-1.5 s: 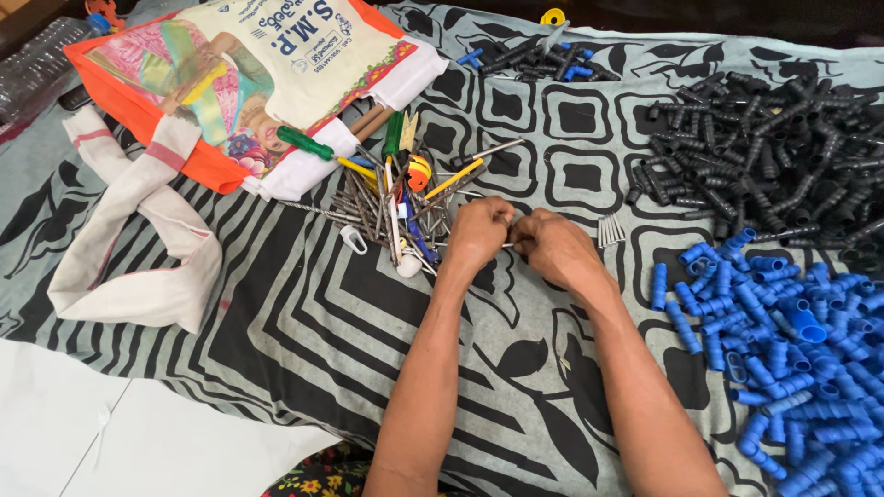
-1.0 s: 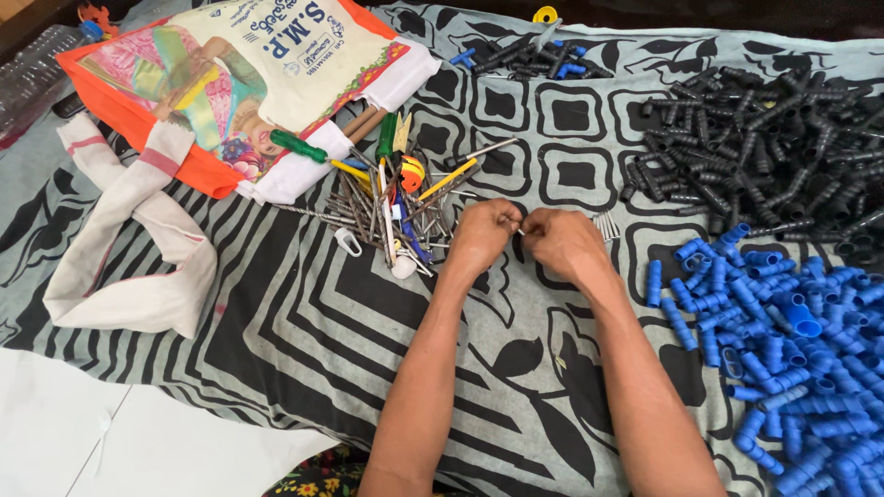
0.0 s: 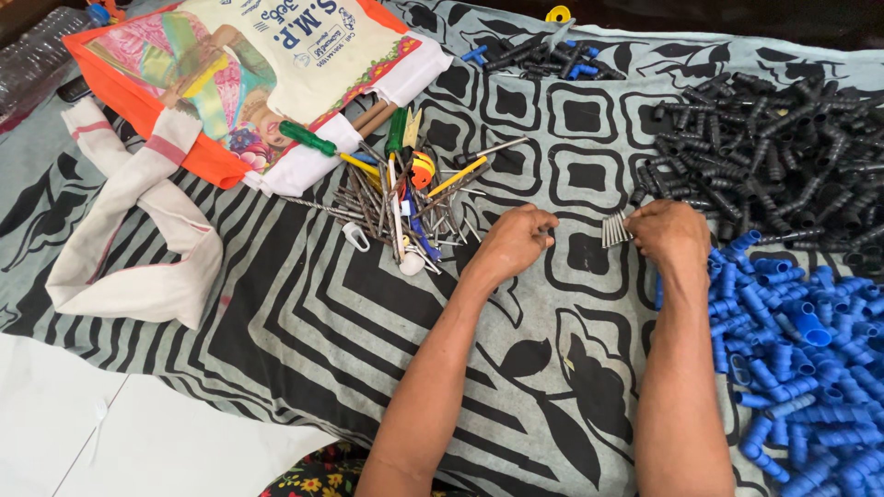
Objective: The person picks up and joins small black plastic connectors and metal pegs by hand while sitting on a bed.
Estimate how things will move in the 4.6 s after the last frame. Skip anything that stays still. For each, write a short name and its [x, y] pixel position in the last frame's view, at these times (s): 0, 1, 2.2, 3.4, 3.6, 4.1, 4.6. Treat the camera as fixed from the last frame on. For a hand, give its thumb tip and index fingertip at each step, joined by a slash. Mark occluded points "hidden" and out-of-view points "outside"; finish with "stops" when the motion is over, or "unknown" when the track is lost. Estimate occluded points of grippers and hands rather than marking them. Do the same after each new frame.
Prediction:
small silver nail: [472, 192] hidden hidden [593, 201] [613, 209] [640, 216] [634, 222]
left hand: [549, 240]/[555, 224] [469, 204]/[474, 188] [482, 223]/[491, 223] [575, 224]/[585, 183] [593, 237]/[605, 191] [608, 248]/[615, 213] [611, 247]/[621, 216]
right hand: [629, 221]/[630, 223] [517, 239]/[517, 233] [517, 239]/[510, 234] [605, 217]/[602, 215] [623, 225]/[623, 223] [653, 223]/[655, 222] [640, 226]/[639, 227]

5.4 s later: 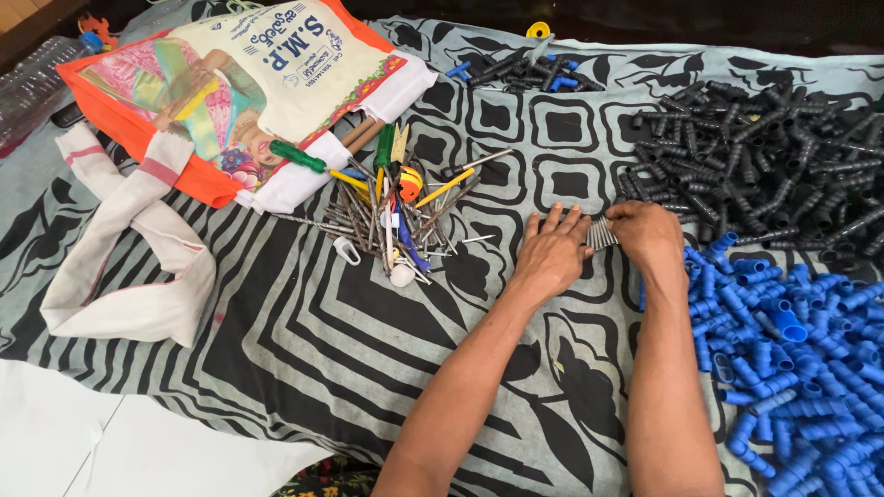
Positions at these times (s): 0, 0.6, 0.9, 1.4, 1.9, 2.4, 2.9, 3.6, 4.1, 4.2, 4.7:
small silver nail: [478, 239] [478, 239] [478, 239] hidden hidden hidden [531, 213] [599, 217] [607, 226] stops
left hand: [589, 248]/[585, 218] [570, 252]/[560, 219] [535, 246]/[531, 237] [484, 233]/[484, 227] [496, 236]/[494, 232] [503, 238]/[500, 235] [524, 231]/[532, 213] [577, 267]/[585, 225] [578, 265]/[587, 234] stops
right hand: [610, 223]/[612, 212] [564, 217]/[559, 212] [543, 224]/[534, 215] [513, 243]/[507, 232] [508, 243]/[503, 232] [518, 234]/[506, 229] [531, 223]/[530, 205] [602, 224]/[603, 206] [618, 219]/[612, 208] [615, 224]/[612, 212] [624, 233]/[620, 218]

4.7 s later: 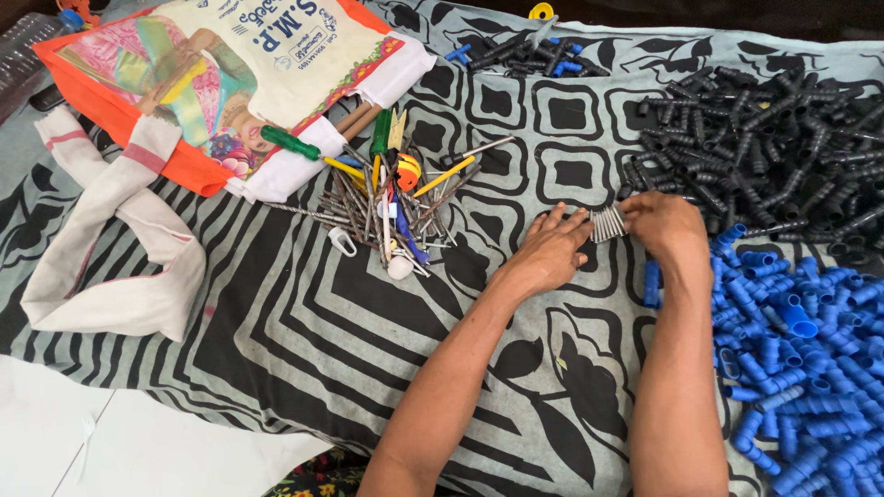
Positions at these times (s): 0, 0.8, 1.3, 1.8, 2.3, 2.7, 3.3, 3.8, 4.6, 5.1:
small silver nail: hidden hidden hidden hidden hidden hidden hidden hidden [533, 200] [595, 199]
left hand: [584, 258]/[591, 224] [583, 258]/[591, 222] [583, 257]/[588, 224] [553, 250]/[550, 220] [481, 228]/[485, 216] [450, 219]/[458, 220] [472, 220]/[479, 209] [487, 224]/[495, 208] [531, 219]/[533, 191] [569, 247]/[582, 192]
right hand: [632, 223]/[627, 207] [629, 209]/[619, 197] [628, 211]/[610, 200] [549, 212]/[541, 207] [503, 229]/[493, 216] [482, 248]/[472, 236] [499, 238]/[490, 224] [508, 229]/[503, 221] [541, 217]/[537, 198] [588, 211]/[585, 198]

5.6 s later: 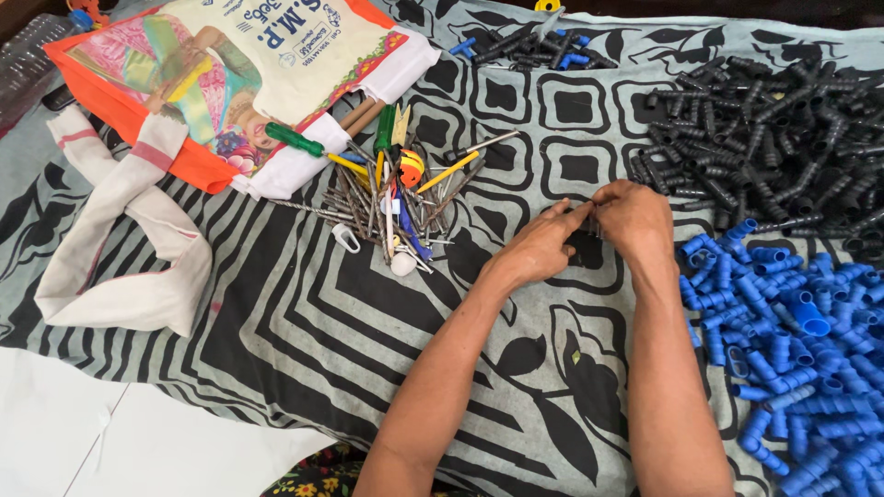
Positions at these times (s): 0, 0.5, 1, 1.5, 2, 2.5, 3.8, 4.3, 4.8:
small silver nail: [595, 210] [599, 222] [592, 223] [585, 225] [585, 225] [585, 225] hidden hidden hidden
rusty metal bit: [464, 181] [464, 181] [464, 181] [464, 181] [464, 181] [457, 176] [490, 171] [513, 164] [523, 163]
left hand: [570, 253]/[587, 202] [569, 254]/[592, 206] [537, 238]/[537, 224] [492, 225]/[500, 209] [479, 219]/[480, 206] [442, 182]/[439, 169] [478, 172]/[465, 137] [511, 200]/[510, 163] [511, 222]/[524, 181]
right hand: [597, 212]/[601, 199] [602, 197]/[603, 194] [549, 200]/[543, 196] [504, 219]/[503, 189] [484, 240]/[484, 195] [470, 248]/[465, 223] [522, 204]/[517, 186] [517, 212]/[521, 193] [528, 209]/[526, 192]

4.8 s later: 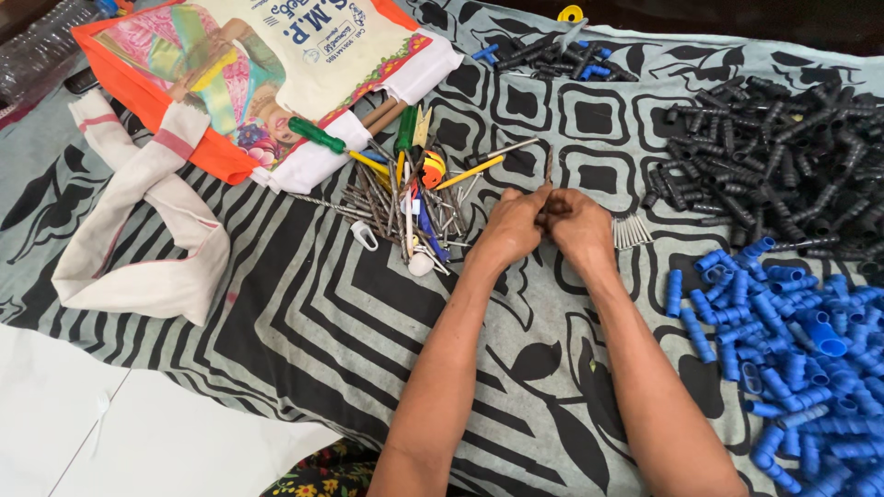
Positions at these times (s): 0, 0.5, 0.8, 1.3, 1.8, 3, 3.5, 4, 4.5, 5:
yellow pencil-like stick: [470, 173] [470, 173] [484, 164] [500, 192] [530, 198] [549, 165] [559, 179] stops
left hand: [531, 226]/[546, 187] [527, 220]/[546, 182] [501, 202]/[495, 164] [479, 192]/[480, 178] [510, 192]/[522, 180] [534, 194]/[531, 170] [544, 212]/[547, 177] [545, 208]/[552, 168] [499, 194]/[490, 151] [495, 193]/[492, 162]
right hand: [549, 214]/[547, 196] [547, 213]/[548, 196] [537, 215]/[541, 199] [534, 216]/[536, 201] [532, 211]/[534, 199] [554, 207]/[552, 200] [562, 208]/[567, 201] [563, 206]/[565, 193] [550, 211]/[558, 195] [549, 211]/[557, 196]

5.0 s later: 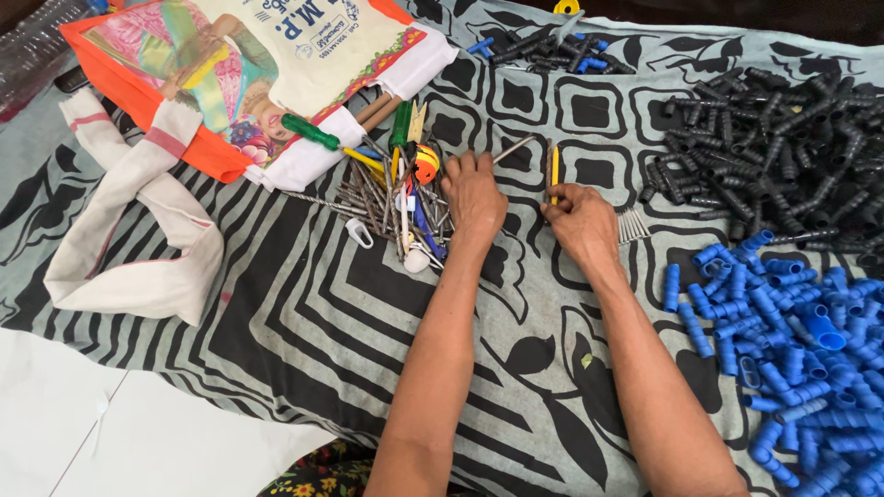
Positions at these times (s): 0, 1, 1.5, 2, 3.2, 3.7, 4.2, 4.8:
long steel rod with dark end: [507, 152] [554, 157] [581, 154] [559, 167] [546, 156] [548, 165] stops
left hand: [490, 190]/[487, 158] [541, 200]/[544, 186] [545, 208]/[544, 178] [546, 218]/[549, 172] [538, 205]/[537, 178] [527, 201]/[534, 177] [533, 203]/[538, 176] [538, 205]/[542, 178]
right hand: [544, 207]/[553, 192] [551, 186]/[547, 198] [571, 190]/[579, 190] [562, 200]/[568, 184] [555, 208]/[552, 181] [541, 216]/[547, 197] [546, 211]/[552, 194] [556, 208]/[555, 190]

